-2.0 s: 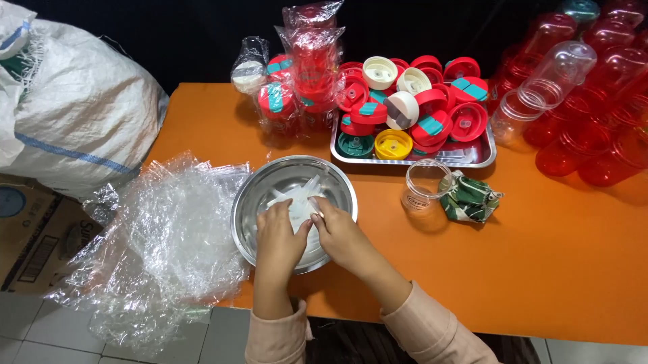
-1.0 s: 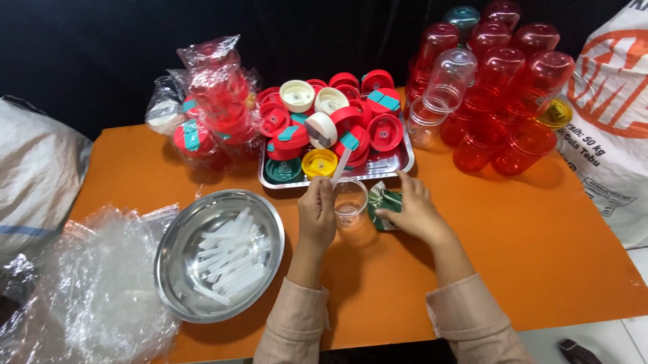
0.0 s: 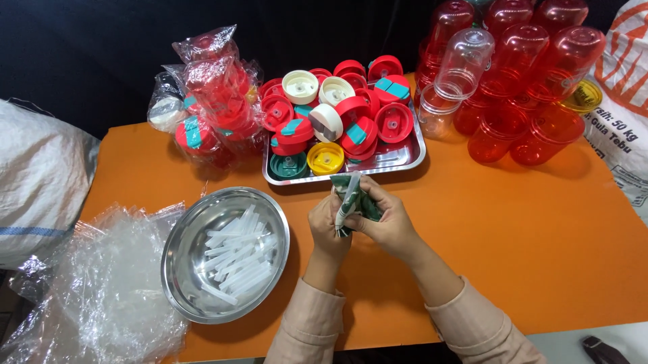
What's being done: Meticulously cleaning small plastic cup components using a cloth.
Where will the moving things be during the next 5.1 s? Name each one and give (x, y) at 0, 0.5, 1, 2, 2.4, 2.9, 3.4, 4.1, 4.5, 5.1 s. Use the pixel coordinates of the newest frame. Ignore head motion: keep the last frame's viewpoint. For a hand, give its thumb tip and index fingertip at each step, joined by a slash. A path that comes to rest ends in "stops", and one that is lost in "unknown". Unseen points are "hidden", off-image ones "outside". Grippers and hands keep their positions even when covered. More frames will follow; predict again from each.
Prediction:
short translucent plastic straw: (348, 196) (366, 191) (365, 198) (348, 199) (332, 200) (371, 207) (345, 192) (371, 202) (384, 203) (371, 206)
green and white patterned cloth: (355, 202) (362, 199) (381, 189) (387, 202) (384, 195) (388, 196) (386, 185) (355, 209) (363, 213) (397, 199)
left hand: (342, 202)/(344, 217) (350, 206)/(352, 219) (355, 205)/(360, 216) (336, 201)/(342, 198) (319, 199)/(341, 210) (354, 207)/(363, 224) (325, 205)/(343, 229) (345, 212)/(348, 237) (354, 209)/(355, 235) (355, 209)/(356, 230)
right hand: (336, 221)/(341, 190) (347, 208)/(349, 194) (364, 194)/(371, 184) (377, 199)/(376, 197) (371, 198)/(371, 194) (376, 202)/(376, 194) (381, 196)/(382, 178) (369, 208)/(360, 192) (360, 214)/(354, 210) (406, 184)/(400, 186)

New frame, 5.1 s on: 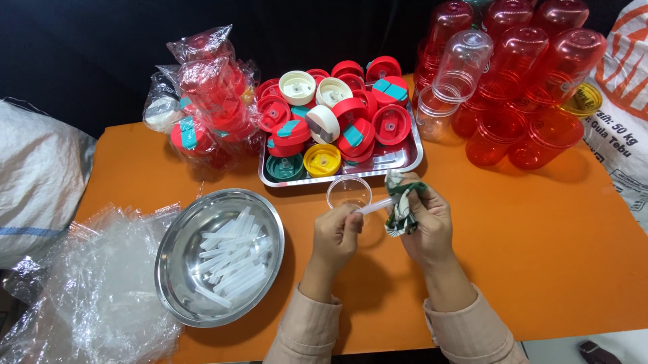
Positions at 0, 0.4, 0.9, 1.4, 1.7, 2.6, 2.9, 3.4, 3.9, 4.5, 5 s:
short translucent plastic straw: (374, 207) (348, 208) (336, 208) (364, 217) (371, 215) (388, 201) (386, 212) (379, 212) (389, 209) (339, 204) (335, 225)
green and white patterned cloth: (402, 201) (378, 216) (359, 224) (378, 215) (388, 213) (380, 213) (407, 204) (413, 211) (373, 223) (394, 210) (367, 245)
left hand: (357, 211)/(359, 232) (335, 206)/(344, 216) (350, 213)/(348, 204) (364, 221)/(371, 223) (374, 221)/(374, 221) (365, 216)/(365, 236) (370, 218)/(368, 238) (350, 218)/(359, 227) (361, 216)/(362, 230) (310, 210)/(326, 228) (315, 207)/(329, 231)
right hand: (409, 185)/(403, 187) (376, 217)/(371, 208) (354, 224)/(355, 210) (363, 220)/(368, 197) (377, 207)/(378, 200) (376, 203)/(371, 199) (412, 186)/(405, 188) (402, 191)/(402, 206) (364, 216)/(362, 212) (389, 201)/(387, 191) (360, 234)/(351, 228)

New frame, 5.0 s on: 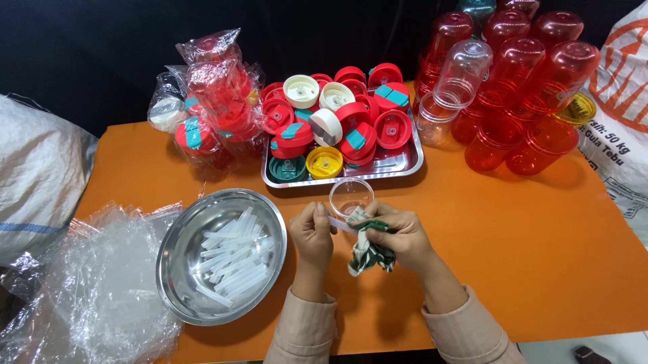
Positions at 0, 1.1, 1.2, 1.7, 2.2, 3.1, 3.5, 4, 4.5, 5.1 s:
short translucent plastic straw: (338, 222) (353, 204) (351, 204) (315, 206) (363, 211) (393, 205) (385, 211) (384, 208) (376, 209) (334, 183)
green and white patterned cloth: (370, 243) (368, 219) (368, 220) (372, 219) (378, 221) (387, 216) (406, 209) (379, 221) (399, 214) (379, 223)
left hand: (319, 204)/(332, 228) (359, 210)/(356, 207) (357, 208)/(357, 205) (308, 211)/(317, 199) (359, 217)/(369, 222) (368, 216)/(368, 230) (368, 215)/(369, 228) (364, 213)/(363, 213) (370, 216)/(363, 212) (327, 195)/(330, 202)
right hand: (363, 231)/(354, 226) (361, 214)/(359, 215) (357, 215)/(355, 214) (377, 209)/(373, 204) (367, 217)/(366, 214) (383, 204)/(384, 206) (413, 187)/(402, 193) (378, 211)/(381, 199) (400, 195)/(397, 196) (379, 222)/(368, 196)

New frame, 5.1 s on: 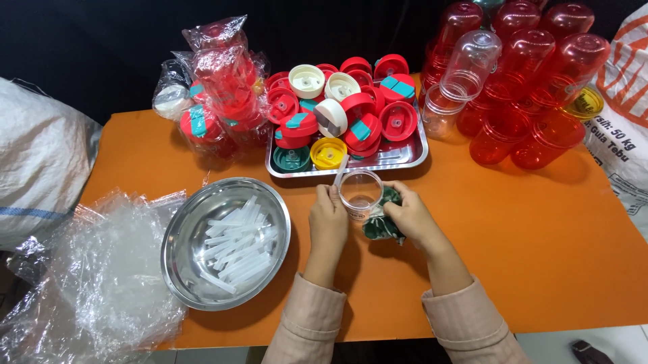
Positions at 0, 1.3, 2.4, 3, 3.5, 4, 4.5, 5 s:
short translucent plastic straw: (339, 175) (350, 221) (351, 228) stops
green and white patterned cloth: (384, 215) (407, 216) (408, 210) (408, 210) (408, 210) (402, 210) (427, 196) (345, 172)
cream lid with grey tab: (330, 117) (330, 117) (327, 110) (329, 123) (334, 154) (320, 176) (322, 176) (337, 184)
clear plastic cup: (360, 195) (372, 214) stops
left hand: (332, 186)/(335, 194) (358, 244)/(346, 239) (349, 152)/(331, 130) (332, 140)/(322, 131) (311, 166)/(330, 144) (285, 180)/(325, 161) (288, 171)/(333, 161) (309, 176)/(348, 151)
right hand: (383, 214)/(373, 188) (405, 203)/(396, 180) (350, 136)/(343, 121) (348, 139)/(345, 131) (401, 176)/(394, 167) (403, 217)/(400, 197) (449, 188)/(429, 168) (333, 208)/(338, 167)

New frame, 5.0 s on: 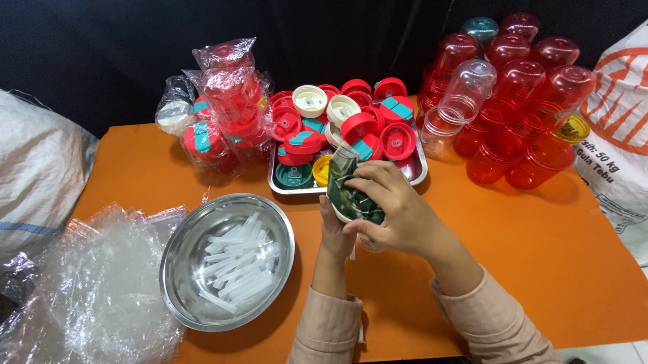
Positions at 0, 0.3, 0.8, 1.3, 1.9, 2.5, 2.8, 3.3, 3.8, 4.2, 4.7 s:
green and white patterned cloth: (354, 189) (399, 182) (368, 183) (363, 183) (362, 187) (366, 200) (368, 199) (373, 203) (368, 203) stops
cream lid with grey tab: (349, 200) (358, 201) (352, 210) (349, 210) (362, 213) (344, 205) stops
left hand: (317, 192)/(354, 168) (321, 199)/(360, 179) (306, 194)/(355, 190) (308, 201)/(348, 187) (329, 188)/(373, 196) (309, 200)/(341, 185) (306, 202)/(333, 181) (316, 210)/(345, 180) (318, 207)/(344, 179) (318, 206)/(345, 179) (311, 205)/(340, 179)
right hand: (343, 223)/(347, 184) (385, 189)/(385, 172) (362, 193)/(359, 191) (381, 199)/(356, 203) (376, 202)/(355, 209) (366, 209)/(359, 201) (361, 201)/(362, 197) (362, 202)/(359, 194) (373, 206)/(356, 202) (370, 213)/(357, 206) (371, 214)/(356, 203)

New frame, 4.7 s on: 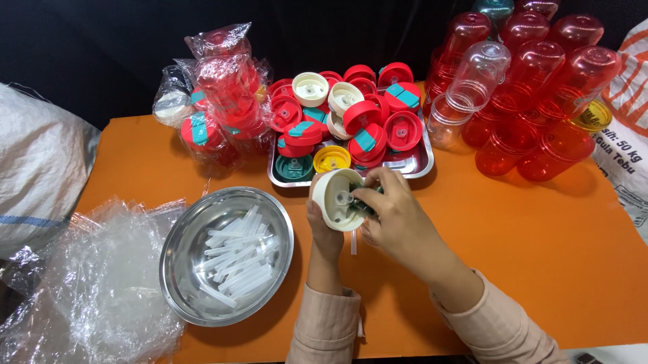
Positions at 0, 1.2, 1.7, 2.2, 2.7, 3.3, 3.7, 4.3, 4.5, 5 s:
green and white patterned cloth: (364, 202) (350, 202) (336, 208) (339, 208) (352, 206) (360, 202) (354, 214) (347, 215) stops
cream lid with grey tab: (340, 199) (342, 187) (337, 191) (341, 194) (352, 199) (359, 205) (350, 203) (346, 200) (340, 200) (338, 196)
left hand: (306, 202)/(338, 174) (314, 203)/(315, 157) (310, 204)/(312, 162) (314, 202)/(326, 166) (321, 201)/(349, 168) (334, 202)/(364, 175) (317, 202)/(352, 176) (313, 197)/(338, 172) (306, 198)/(331, 174) (302, 200)/(327, 167)
right hand: (370, 211)/(354, 200) (369, 212)/(349, 207) (362, 221)/(337, 218) (357, 213)/(333, 201) (357, 213)/(336, 206) (368, 217)/(351, 201) (367, 224)/(338, 217) (360, 244)/(344, 227) (360, 244)/(339, 223) (367, 231)/(337, 221)

